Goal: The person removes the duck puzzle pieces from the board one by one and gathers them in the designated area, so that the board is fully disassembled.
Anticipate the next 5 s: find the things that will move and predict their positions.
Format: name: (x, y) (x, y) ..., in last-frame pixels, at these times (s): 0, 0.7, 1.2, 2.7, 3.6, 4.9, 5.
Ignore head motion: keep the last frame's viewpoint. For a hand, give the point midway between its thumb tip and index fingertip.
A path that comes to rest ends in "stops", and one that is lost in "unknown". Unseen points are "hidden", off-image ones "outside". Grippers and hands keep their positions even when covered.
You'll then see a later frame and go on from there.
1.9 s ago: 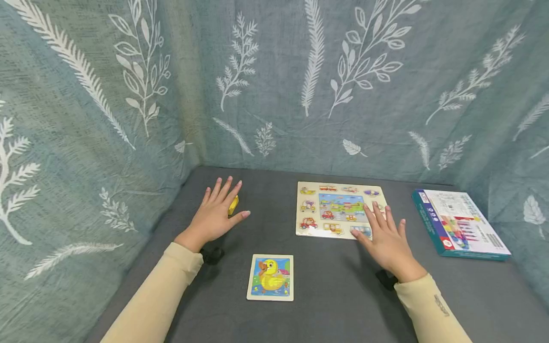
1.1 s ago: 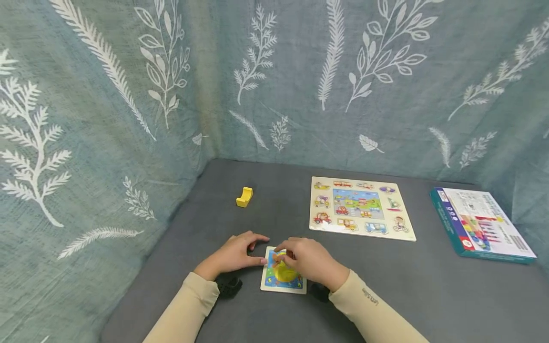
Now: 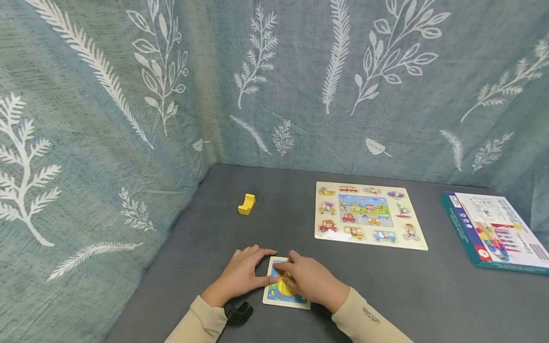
blue puzzle piece with orange beak: (276, 267) (277, 267) (278, 267) (336, 263) stops
yellow duck head puzzle piece: (289, 269) (289, 269) (289, 269) (289, 269) (287, 268) (361, 262) (360, 261)
right hand: (266, 271) (267, 270) (263, 265) (321, 255) (271, 269) (345, 256) (344, 256)

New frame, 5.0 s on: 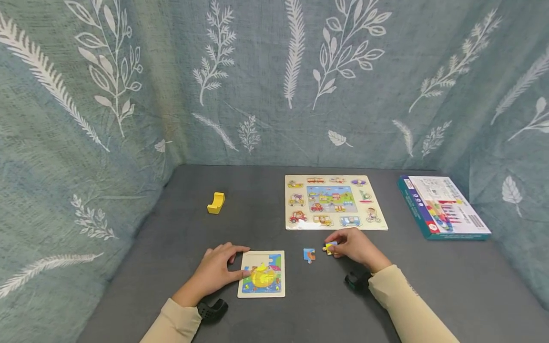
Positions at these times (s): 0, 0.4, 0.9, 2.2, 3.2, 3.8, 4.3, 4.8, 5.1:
blue, green and pink corner puzzle piece: (275, 260) (275, 260) (275, 260) (274, 258) (353, 247) stops
blue and orange duck chest puzzle piece: (250, 274) (250, 274) (250, 274) (250, 274) (250, 274) (250, 274) (248, 273) (259, 262) (301, 260)
right hand: (315, 245) (315, 247) (267, 255) (257, 261) (330, 247) (236, 266) (232, 272) (249, 259) (288, 259)

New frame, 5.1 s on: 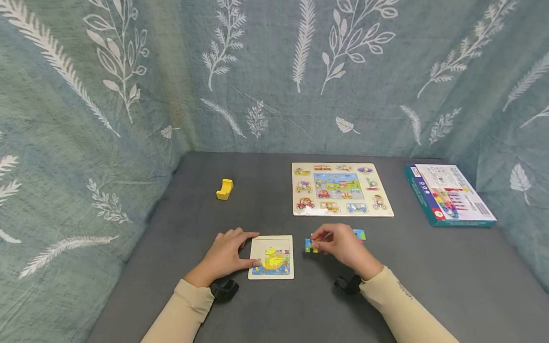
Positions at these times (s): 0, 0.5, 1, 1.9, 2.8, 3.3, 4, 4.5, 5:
blue and orange duck chest puzzle piece: (311, 246) (316, 259) (317, 263) hidden hidden hidden (319, 264) stops
yellow duck body puzzle piece: (271, 257) (271, 257) (271, 257) (271, 257) (272, 254) (272, 254) (345, 261) stops
right hand: (298, 244) (303, 261) (306, 266) (260, 251) (259, 252) (262, 247) (333, 253) (329, 254) (287, 249)

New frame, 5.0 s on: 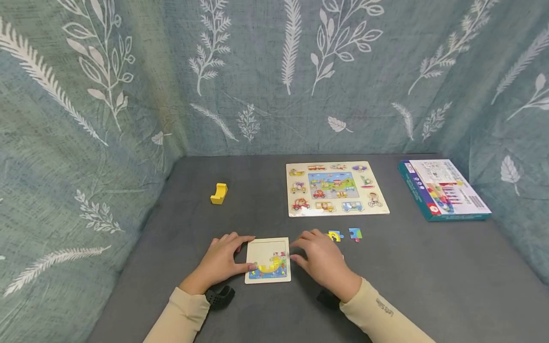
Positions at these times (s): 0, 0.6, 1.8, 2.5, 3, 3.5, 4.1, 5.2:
yellow and pink duck tail puzzle piece: (280, 258) (278, 260) (359, 254) (358, 257) stops
blue and yellow corner puzzle piece: (280, 272) (280, 272) (280, 272) (280, 272) (280, 270) (280, 268) (287, 257) (365, 286)
right hand: (282, 252) (270, 260) (345, 248) (307, 255) (262, 273) (268, 268) (275, 258) (348, 279)

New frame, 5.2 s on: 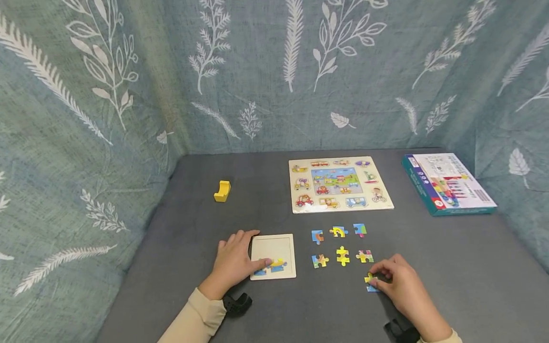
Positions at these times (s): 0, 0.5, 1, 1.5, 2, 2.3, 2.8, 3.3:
yellow and blue duck belly puzzle piece: (277, 266) (277, 266) (275, 269) (281, 263) (339, 282) stops
blue water corner puzzle piece: (261, 272) (261, 272) (261, 272) (261, 272) (261, 272) (261, 272) (261, 272) (263, 256)
right hand: (353, 275) (280, 259) (270, 264) (279, 259) (325, 274) (327, 278) (320, 269) (253, 258)

